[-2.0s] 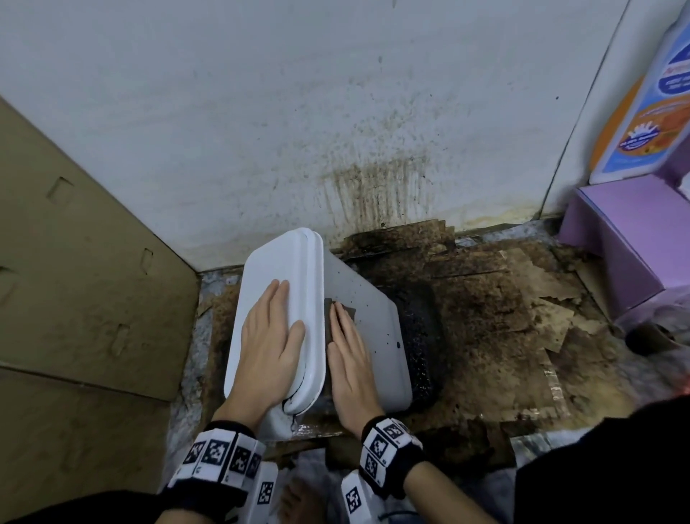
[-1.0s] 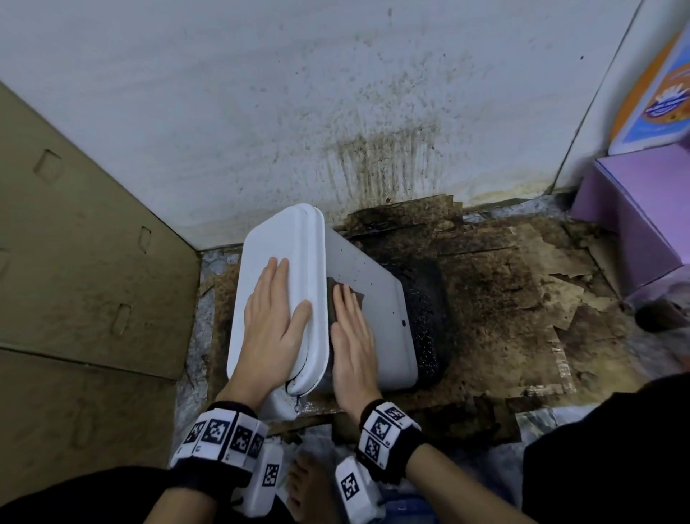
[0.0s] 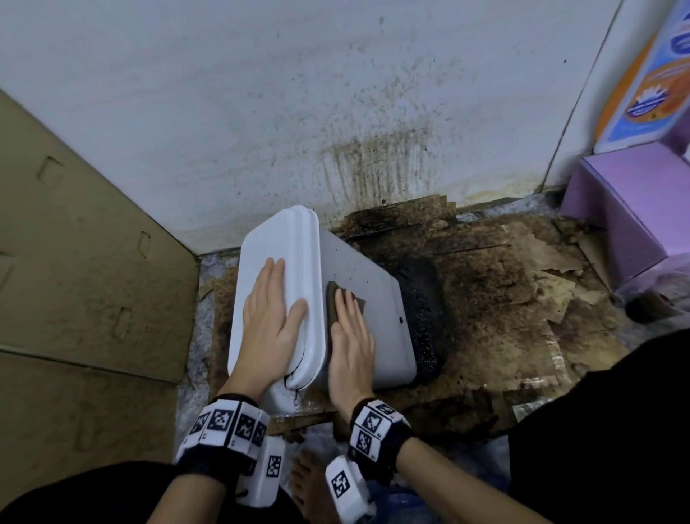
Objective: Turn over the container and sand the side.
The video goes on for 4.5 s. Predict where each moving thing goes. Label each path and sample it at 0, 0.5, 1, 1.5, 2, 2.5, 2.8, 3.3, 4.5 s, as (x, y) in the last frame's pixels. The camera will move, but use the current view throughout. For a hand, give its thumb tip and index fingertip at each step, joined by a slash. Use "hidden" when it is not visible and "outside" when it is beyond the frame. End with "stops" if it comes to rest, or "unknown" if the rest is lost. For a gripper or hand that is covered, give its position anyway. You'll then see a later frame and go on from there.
dark folded sandpaper: (342, 303) (398, 334) (353, 307) (339, 296) (334, 257) (384, 288) (376, 288) (331, 264) (354, 277)
right hand: (338, 325)/(337, 291) (394, 340)/(402, 322) (347, 312)/(346, 285) (337, 319)/(335, 283) (331, 271)/(332, 241) (381, 290)/(385, 276) (371, 295)/(374, 275) (331, 278)/(331, 249) (354, 289)/(353, 262)

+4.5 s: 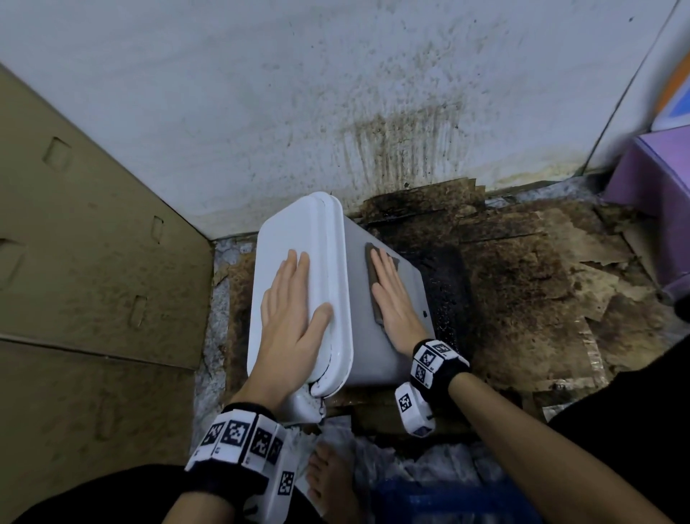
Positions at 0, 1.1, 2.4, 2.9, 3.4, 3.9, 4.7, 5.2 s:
grey bin with white lid: (337, 300) (341, 299) (345, 302) (352, 308) (352, 304) (352, 304) (351, 300) (360, 301)
dark folded sandpaper: (378, 270) (416, 323) (417, 327) (374, 312) (417, 336) (390, 313) (420, 326) (394, 311)
left hand: (323, 302)/(304, 254) (332, 301)/(310, 252) (330, 303)/(309, 252) (325, 304)/(303, 254) (335, 302)/(314, 252) (330, 302)/(308, 253) (348, 303)/(324, 250) (353, 299)/(329, 247)
right hand: (378, 284)/(377, 253) (416, 335)/(417, 308) (421, 338)/(419, 316) (372, 334)/(368, 297) (418, 349)/(417, 322) (387, 331)/(378, 299) (420, 334)/(423, 311) (394, 320)/(395, 290)

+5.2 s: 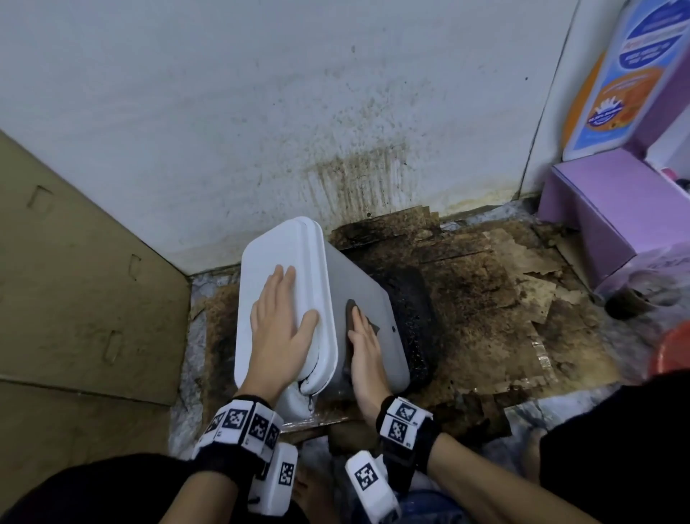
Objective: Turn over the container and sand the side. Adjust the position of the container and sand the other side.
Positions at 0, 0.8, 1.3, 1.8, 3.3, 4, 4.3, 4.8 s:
grey bin with white lid: (320, 313) (323, 317) (323, 316) (344, 312) (367, 311) (364, 314) (373, 315) (367, 319)
dark folded sandpaper: (354, 322) (358, 314) (348, 285) (390, 287) (420, 280) (432, 238) (453, 284) (441, 302)
left hand: (310, 309)/(290, 267) (318, 309)/(298, 264) (318, 293)/(310, 262) (305, 293)/(293, 268) (303, 305)/(292, 296) (317, 332)/(305, 325) (307, 303)/(274, 289) (292, 297)/(262, 298)
right hand: (353, 329)/(354, 304) (363, 321)/(358, 302) (350, 287)/(349, 262) (388, 282)/(392, 258) (420, 270)/(445, 254) (429, 229)/(426, 213) (471, 260)/(479, 241) (461, 276)/(468, 255)

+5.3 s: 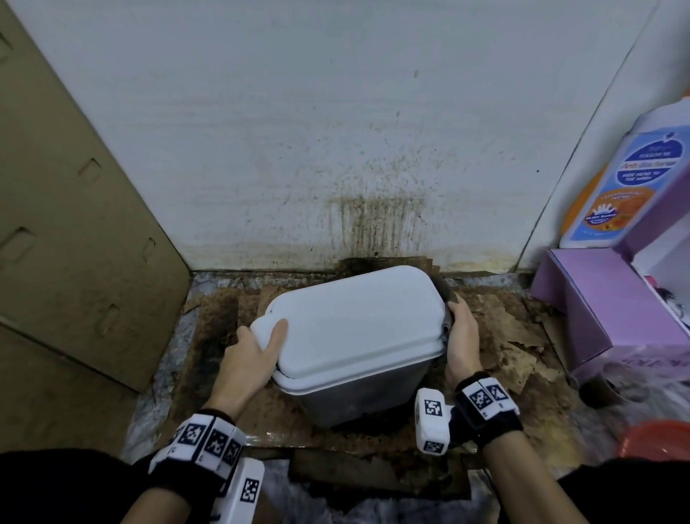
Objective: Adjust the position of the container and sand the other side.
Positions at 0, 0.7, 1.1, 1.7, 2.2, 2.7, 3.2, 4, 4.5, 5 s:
grey bin with white lid: (356, 344) (358, 342) (336, 335) (296, 331) (292, 335) (282, 333) (276, 336) stops
dark folded sandpaper: (445, 307) (454, 327) (429, 316) (386, 316) (335, 295) (311, 295) (352, 328) (355, 337) (311, 306) (342, 312)
left hand: (283, 319)/(257, 335) (286, 300)/(267, 310) (340, 289)/(329, 261) (343, 289)/(329, 252) (308, 289)/(300, 253) (281, 291)/(273, 255) (262, 293)/(256, 257) (258, 295)/(252, 258) (270, 297)/(266, 261) (262, 298)/(258, 261)
right hand: (452, 303)/(442, 289) (461, 329)/(457, 309) (439, 318)/(433, 295) (403, 306)/(389, 289) (343, 300)/(344, 272) (315, 306)/(318, 275) (356, 335)/(359, 311) (360, 345)/(362, 321) (321, 309)/(321, 281) (347, 319)/(346, 300)

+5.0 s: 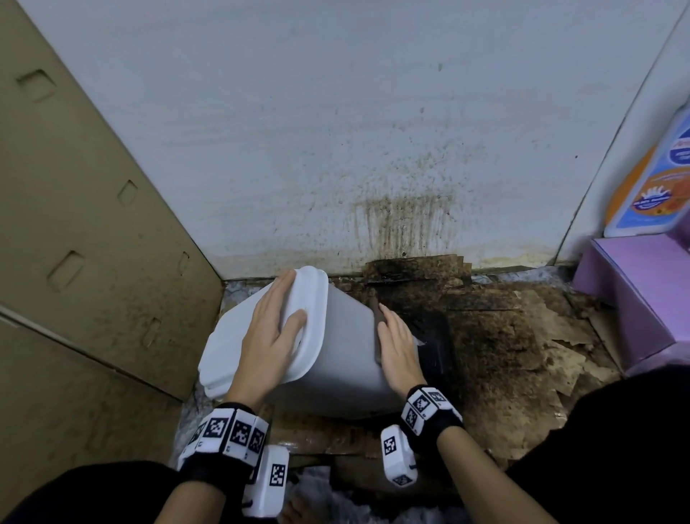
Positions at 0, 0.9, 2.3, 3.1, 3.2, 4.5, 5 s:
dark folded sandpaper: (377, 318) (370, 318) (400, 350) (373, 316) (384, 324) (371, 321) (339, 299)
left hand: (300, 310)/(293, 272) (315, 308)/(308, 269) (307, 307)/(301, 269) (300, 310)/(295, 271) (302, 310)/(297, 271) (295, 311)/(290, 272) (304, 310)/(298, 270)
right hand: (383, 325)/(380, 305) (377, 336)/(375, 306) (405, 360)/(405, 334) (380, 317)/(372, 301) (391, 325)/(384, 311) (380, 317)/(369, 302) (342, 312)/(343, 285)

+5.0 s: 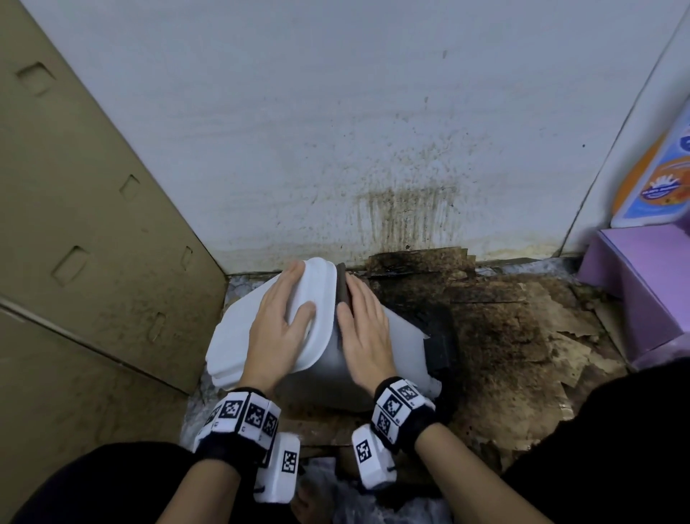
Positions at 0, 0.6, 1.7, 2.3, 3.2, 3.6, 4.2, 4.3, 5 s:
grey bin with white lid: (319, 339) (323, 339) (327, 334) (322, 335) (322, 334) (320, 333) (336, 331) (343, 331) (399, 342)
dark folded sandpaper: (343, 292) (380, 313) (356, 310) (404, 348) (371, 309) (394, 296) (401, 282) (410, 282) (489, 304)
left hand: (309, 302)/(302, 262) (325, 304)/(319, 262) (323, 290)/(316, 253) (317, 292)/(311, 256) (329, 295)/(320, 255) (336, 297)/(326, 256) (355, 281)/(363, 257) (345, 281)/(351, 258) (327, 315)/(304, 327)
right hand: (346, 305)/(348, 277) (387, 304)/(372, 291) (353, 329)/(352, 294) (409, 361)/(411, 333) (376, 314)/(373, 292) (409, 286)/(383, 281) (404, 280)/(407, 255) (414, 278)/(415, 255) (498, 298)/(493, 278)

